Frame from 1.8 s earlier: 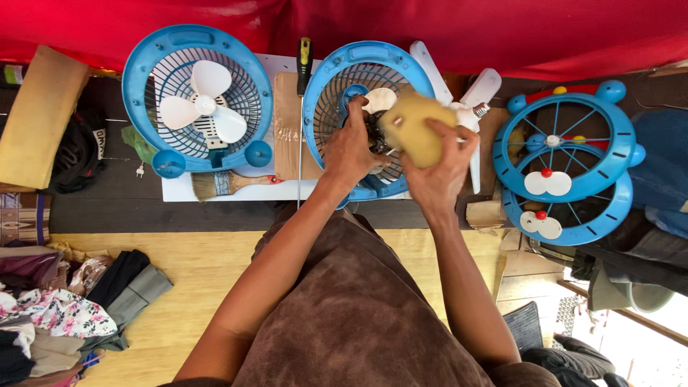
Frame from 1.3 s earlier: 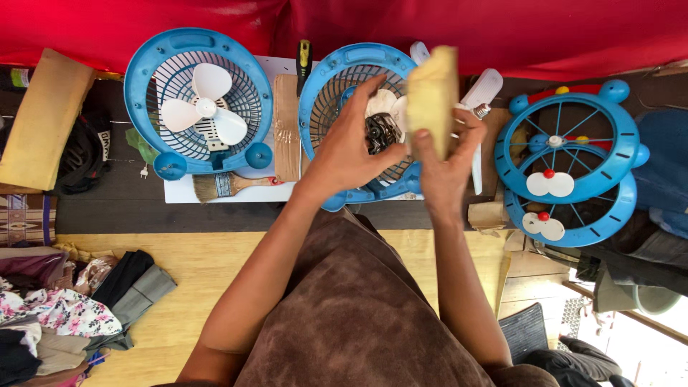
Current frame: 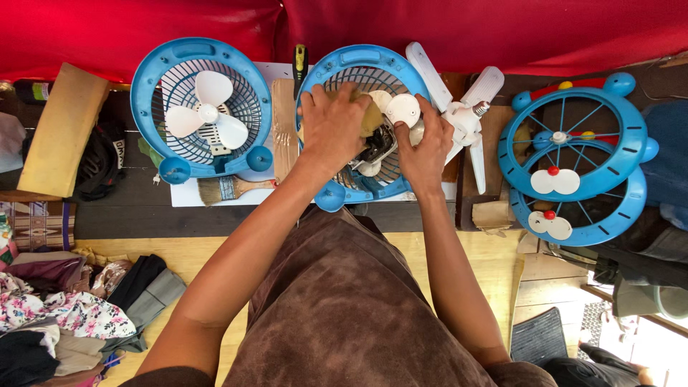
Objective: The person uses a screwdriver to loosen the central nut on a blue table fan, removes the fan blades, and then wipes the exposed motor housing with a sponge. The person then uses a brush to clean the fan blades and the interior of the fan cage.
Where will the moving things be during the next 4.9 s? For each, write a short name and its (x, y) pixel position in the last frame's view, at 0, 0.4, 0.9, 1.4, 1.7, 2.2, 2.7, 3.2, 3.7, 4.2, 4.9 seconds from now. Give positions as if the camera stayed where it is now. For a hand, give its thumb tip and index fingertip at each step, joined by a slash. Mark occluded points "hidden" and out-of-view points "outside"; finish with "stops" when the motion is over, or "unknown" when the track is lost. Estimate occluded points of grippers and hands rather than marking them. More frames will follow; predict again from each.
yellow sponge: (367, 116) (366, 115) (376, 99) (373, 133) (374, 142) (371, 144) (377, 148) (381, 170) (375, 166) (341, 139) (397, 133)
left hand: (354, 145)/(361, 101) (350, 140)/(363, 98) (362, 118)/(378, 87) (358, 156)/(379, 114) (363, 163)/(383, 122) (362, 167)/(380, 124) (372, 178)/(386, 135) (385, 194)/(383, 150) (385, 190)/(374, 144) (348, 124)/(335, 107) (359, 176)/(338, 153)
right hand: (397, 125)/(417, 98) (396, 126)/(415, 99) (398, 127)/(417, 99) (399, 124)/(419, 98) (399, 125)/(418, 98) (401, 126)/(420, 99) (402, 126)/(421, 100) (399, 125)/(418, 98) (398, 123)/(418, 95) (399, 133)/(428, 97) (385, 165)/(393, 115)

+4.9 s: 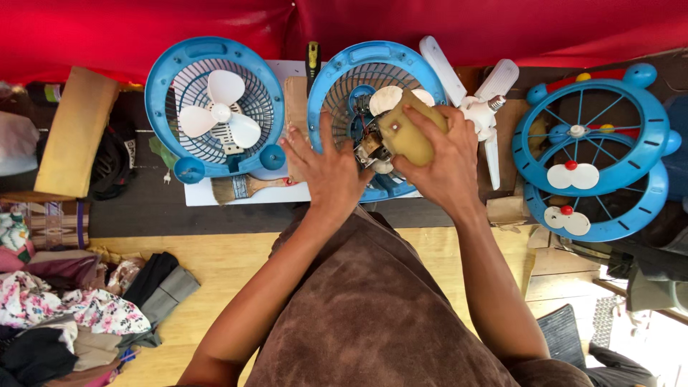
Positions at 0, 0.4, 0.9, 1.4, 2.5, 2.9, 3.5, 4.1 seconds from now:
yellow sponge: (411, 129) (406, 112) (391, 108) (386, 105) (377, 112) (384, 105) (388, 112) (418, 103)
left hand: (371, 173)/(349, 149) (371, 161)/(353, 147) (370, 160)/(353, 149) (370, 160)/(355, 149) (368, 159)/(355, 142) (366, 161)/(352, 142) (366, 159)/(354, 139) (366, 161)/(358, 138)
right hand: (399, 162)/(407, 110) (396, 145)/(401, 97) (387, 133)/(391, 88) (381, 130)/(385, 84) (376, 134)/(376, 87) (377, 133)/(384, 86) (387, 134)/(394, 89) (408, 132)/(416, 84)

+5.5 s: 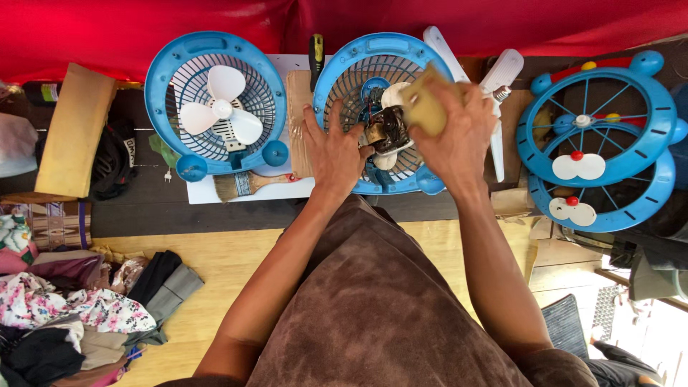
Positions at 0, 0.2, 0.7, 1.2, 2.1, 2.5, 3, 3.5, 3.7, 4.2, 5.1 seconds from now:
yellow sponge: (428, 101) (420, 96) (422, 116) (420, 121) (416, 117) (418, 112) (416, 110) (414, 117) (431, 113) (416, 111) (419, 101)
right hand: (415, 132)/(427, 85) (412, 122)/(425, 76) (417, 140)/(425, 91) (412, 146)/(423, 98) (413, 140)/(423, 93) (410, 138)/(421, 90) (411, 134)/(424, 86) (411, 146)/(420, 98) (423, 141)/(434, 93) (411, 140)/(422, 93) (416, 128)/(422, 81)

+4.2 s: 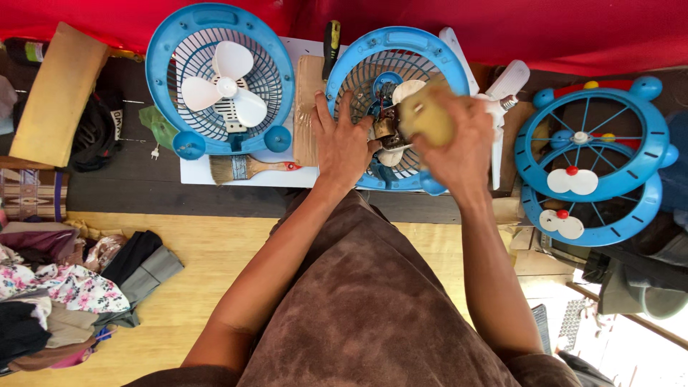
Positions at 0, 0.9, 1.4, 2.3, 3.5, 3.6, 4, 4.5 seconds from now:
yellow sponge: (428, 113) (431, 103) (425, 93) (435, 90) (424, 106) (434, 97) (427, 98) (420, 98)
right hand: (419, 141)/(435, 95) (425, 130)/(437, 83) (418, 116)/(431, 71) (419, 117)/(440, 70) (414, 131)/(426, 87) (419, 125)/(435, 82) (414, 123)/(429, 77) (408, 126)/(422, 77)

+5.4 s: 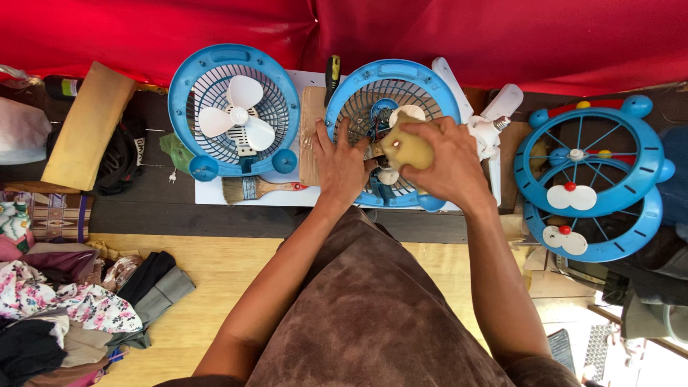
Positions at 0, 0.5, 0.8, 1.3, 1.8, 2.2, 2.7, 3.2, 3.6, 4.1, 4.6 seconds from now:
yellow sponge: (407, 144) (427, 131) (415, 125) (371, 122) (389, 135) (395, 127) (393, 106) (420, 105) stops
left hand: (372, 166)/(365, 143) (375, 157)/(369, 128) (373, 140)/(363, 120) (373, 137)/(356, 91) (388, 141)/(388, 104) (392, 137)/(395, 101) (387, 125)/(397, 90) (397, 126)/(422, 108) stops
right hand: (406, 170)/(409, 124) (410, 147)/(444, 114) (399, 141)/(437, 125) (433, 133)/(442, 116) (424, 150)/(452, 120) (420, 152)/(447, 120) stops

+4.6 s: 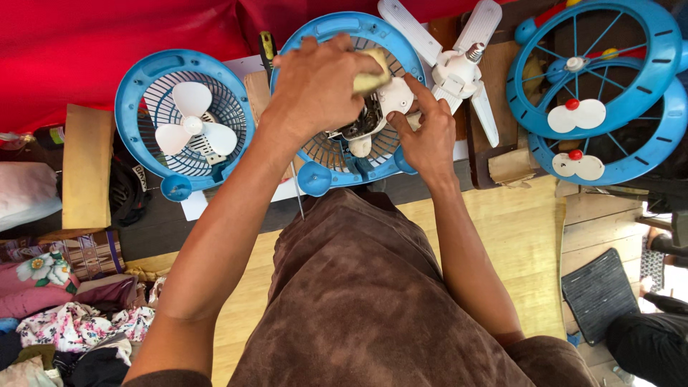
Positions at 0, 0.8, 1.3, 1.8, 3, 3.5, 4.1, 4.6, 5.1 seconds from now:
yellow sponge: (371, 70) (373, 97) (331, 112) (332, 122) (343, 83) (364, 79) stops
left hand: (351, 101)/(375, 73) (358, 128)/(381, 98) (326, 137)/(338, 101) (338, 143)/(333, 107) (340, 113)/(349, 76) (350, 107)/(372, 80) (350, 110)/(369, 79) (347, 109)/(366, 75) (347, 106)/(364, 73)

